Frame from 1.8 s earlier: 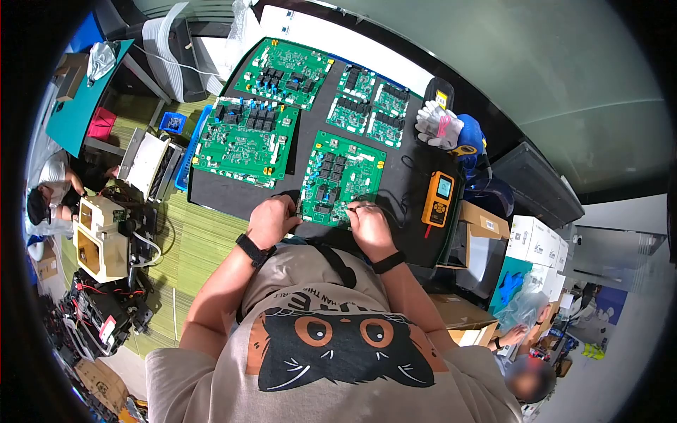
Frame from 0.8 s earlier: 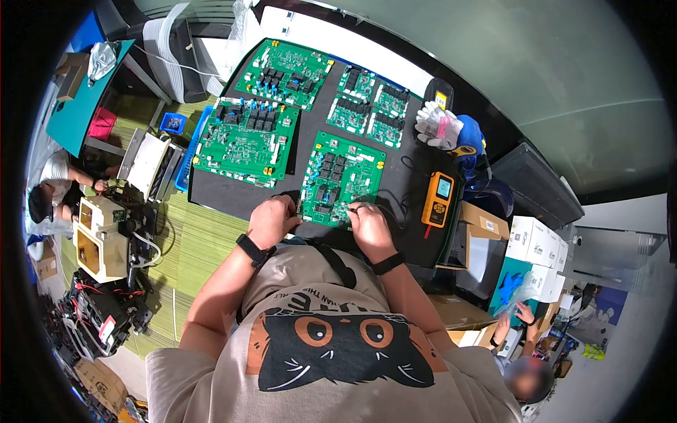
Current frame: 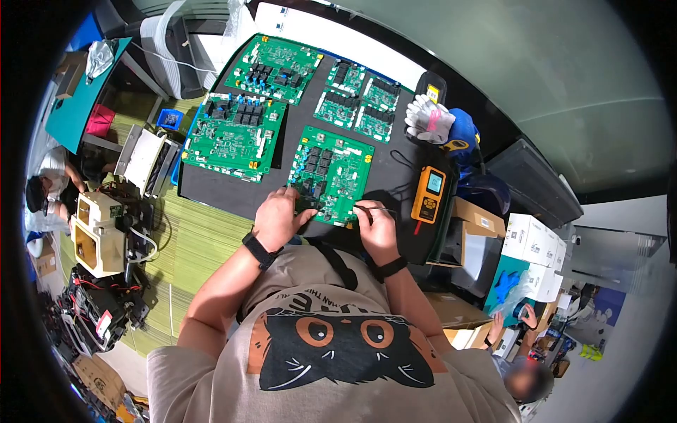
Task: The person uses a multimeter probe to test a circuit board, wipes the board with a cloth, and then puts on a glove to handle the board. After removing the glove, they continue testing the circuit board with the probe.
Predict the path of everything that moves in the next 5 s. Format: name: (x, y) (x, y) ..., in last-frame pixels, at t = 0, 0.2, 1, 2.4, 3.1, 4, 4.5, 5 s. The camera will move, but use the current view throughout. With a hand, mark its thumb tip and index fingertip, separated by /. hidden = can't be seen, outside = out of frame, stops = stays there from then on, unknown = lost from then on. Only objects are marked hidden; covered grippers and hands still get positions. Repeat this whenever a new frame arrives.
large green circuit board: (329, 177) (329, 177) (330, 177) (327, 194) stops
thin dark probe tool: (367, 208) (373, 216) hidden (331, 204) (322, 200) stops
left hand: (311, 213)/(296, 200) (319, 207)/(297, 198) (322, 193)/(298, 186) (275, 213)/(272, 190) (277, 219)/(274, 194) (276, 223)/(276, 193) (275, 232)/(280, 191) (275, 231)/(282, 192)

